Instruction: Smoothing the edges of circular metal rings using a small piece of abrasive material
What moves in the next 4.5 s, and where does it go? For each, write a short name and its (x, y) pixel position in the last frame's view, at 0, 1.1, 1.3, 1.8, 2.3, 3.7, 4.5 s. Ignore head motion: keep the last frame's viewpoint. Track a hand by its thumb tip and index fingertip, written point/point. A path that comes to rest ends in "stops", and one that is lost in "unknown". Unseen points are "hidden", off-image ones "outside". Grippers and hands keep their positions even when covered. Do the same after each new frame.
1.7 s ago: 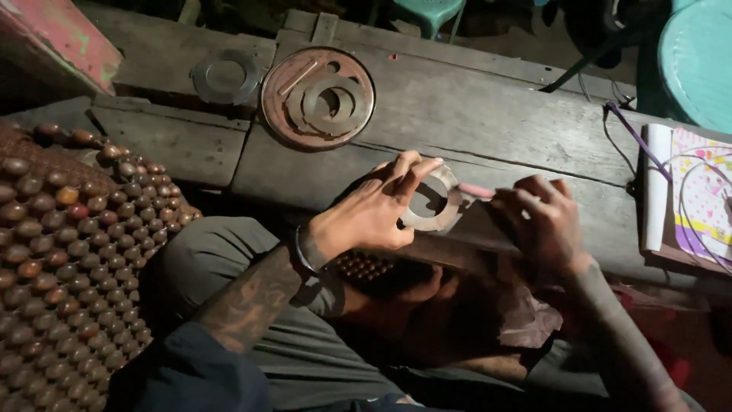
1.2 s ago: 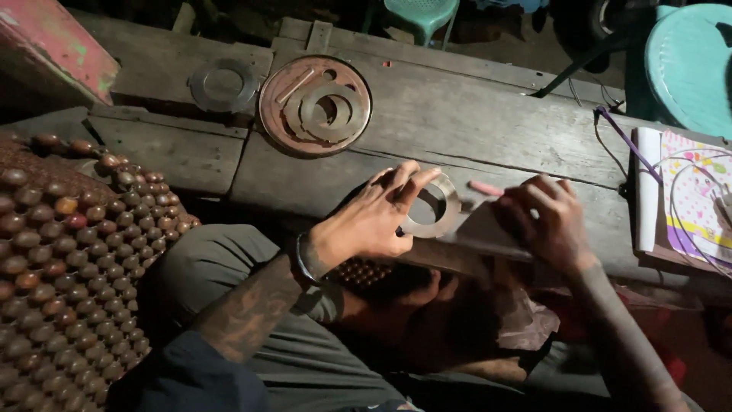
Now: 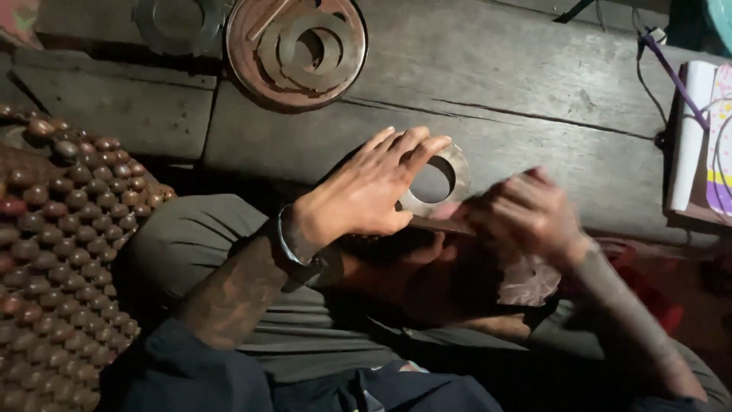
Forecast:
pink abrasive stick: (448, 209) (486, 180) (449, 213) (460, 208) (465, 187) (480, 194) (460, 209)
left hand: (406, 205)/(439, 137) (409, 212)/(446, 140) (403, 221)/(449, 143) (397, 199)/(453, 131) (430, 217)/(452, 137) (416, 221)/(458, 148) (417, 222)/(458, 151)
right hand: (488, 212)/(496, 210) (510, 186)/(519, 181) (485, 213)/(500, 219) (478, 211)/(478, 203) (484, 197)/(490, 191) (509, 197)/(522, 196) (488, 203)/(501, 208)

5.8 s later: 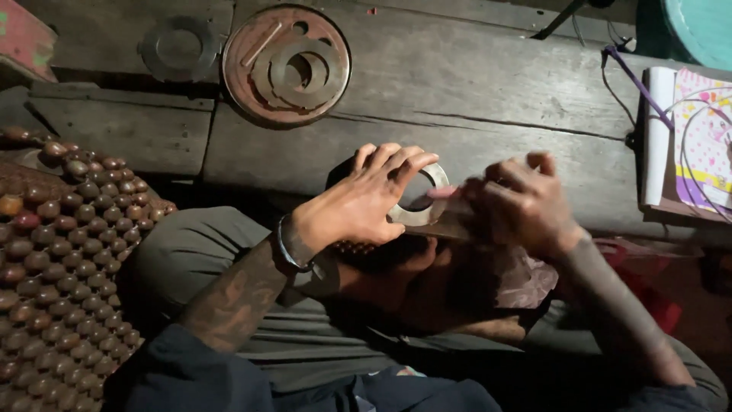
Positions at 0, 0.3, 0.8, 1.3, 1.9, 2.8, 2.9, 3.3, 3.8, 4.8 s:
pink abrasive stick: (445, 192) (422, 223) (448, 191) (451, 190) (431, 208) (450, 194) (427, 219) (422, 222) (441, 191) (427, 221)
left hand: (396, 228)/(436, 157) (397, 226)/(435, 157) (395, 234)/(432, 163) (395, 232)/(432, 162) (393, 228)/(429, 157) (376, 214)/(418, 149) (367, 211)/(418, 146) (401, 238)/(424, 155) (402, 232)/(423, 152) (397, 240)/(430, 161)
right hand: (469, 191)/(481, 196) (453, 221)/(466, 221) (478, 196)/(491, 200) (475, 192)/(480, 187) (462, 208)/(470, 205) (474, 193)/(482, 195) (454, 218)/(460, 217) (452, 228)/(456, 219) (469, 188)/(469, 188) (454, 219)/(466, 221)

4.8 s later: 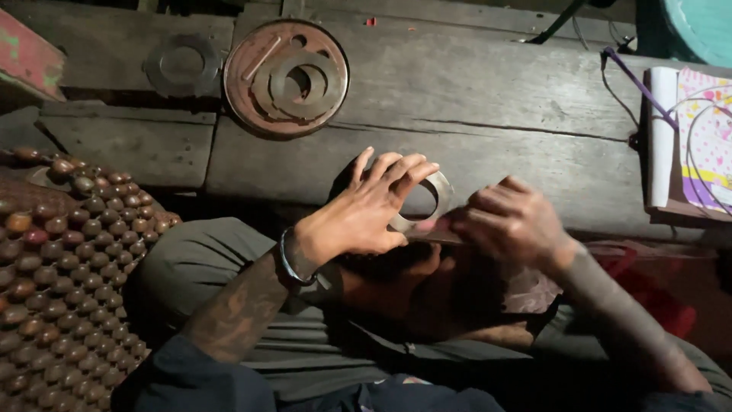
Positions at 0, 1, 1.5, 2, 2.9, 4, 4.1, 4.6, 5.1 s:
flat metal ring with tabs: (416, 199) (411, 192) (407, 189) (403, 192) (403, 183) (409, 204) stops
pink abrasive stick: (432, 225) (464, 182) (437, 216) (429, 225) (451, 194) (439, 217) (424, 236) (456, 195) (425, 239)
left hand: (403, 245)/(433, 166) (399, 228)/(420, 152) (398, 220)/(419, 151) (381, 220)/(417, 160) (409, 225)/(412, 152) (430, 222)/(431, 176) (420, 232)/(430, 175) (387, 231)/(426, 178) (395, 232)/(427, 176)
right hand: (459, 224)/(471, 225) (491, 194)/(485, 177) (470, 215)/(472, 213) (466, 225)/(471, 218) (476, 200)/(474, 190) (454, 214)/(466, 212) (460, 232)/(456, 224) (481, 201)/(481, 190) (460, 233)/(465, 228)

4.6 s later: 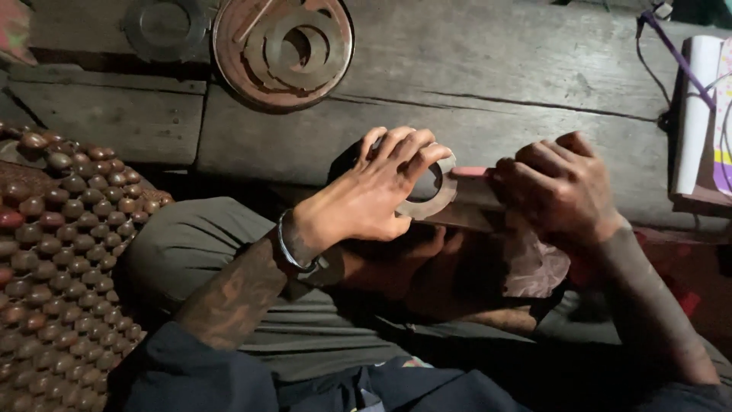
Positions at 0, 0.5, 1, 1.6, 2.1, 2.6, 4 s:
pink abrasive stick: (472, 172) (435, 219) (448, 202) (459, 193) (429, 223) (427, 222) (461, 188)
left hand: (395, 210)/(442, 153) (404, 211)/(443, 152) (441, 205)/(443, 150) (437, 200)/(437, 154) (431, 214)/(441, 148) (428, 212)/(439, 148) (407, 211)/(447, 157)
right hand: (500, 180)/(501, 167) (475, 213)/(479, 209) (481, 200)/(488, 195) (495, 190)/(503, 191) (466, 219)/(476, 210) (464, 214)/(479, 211) (486, 188)/(513, 190)

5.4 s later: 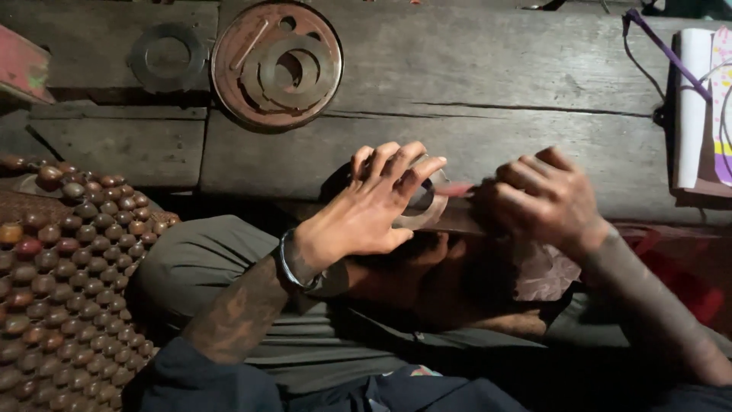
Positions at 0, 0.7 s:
left hand: (408, 235)/(439, 159) (399, 222)/(434, 157)
right hand: (491, 193)/(503, 195) (493, 192)/(492, 178)

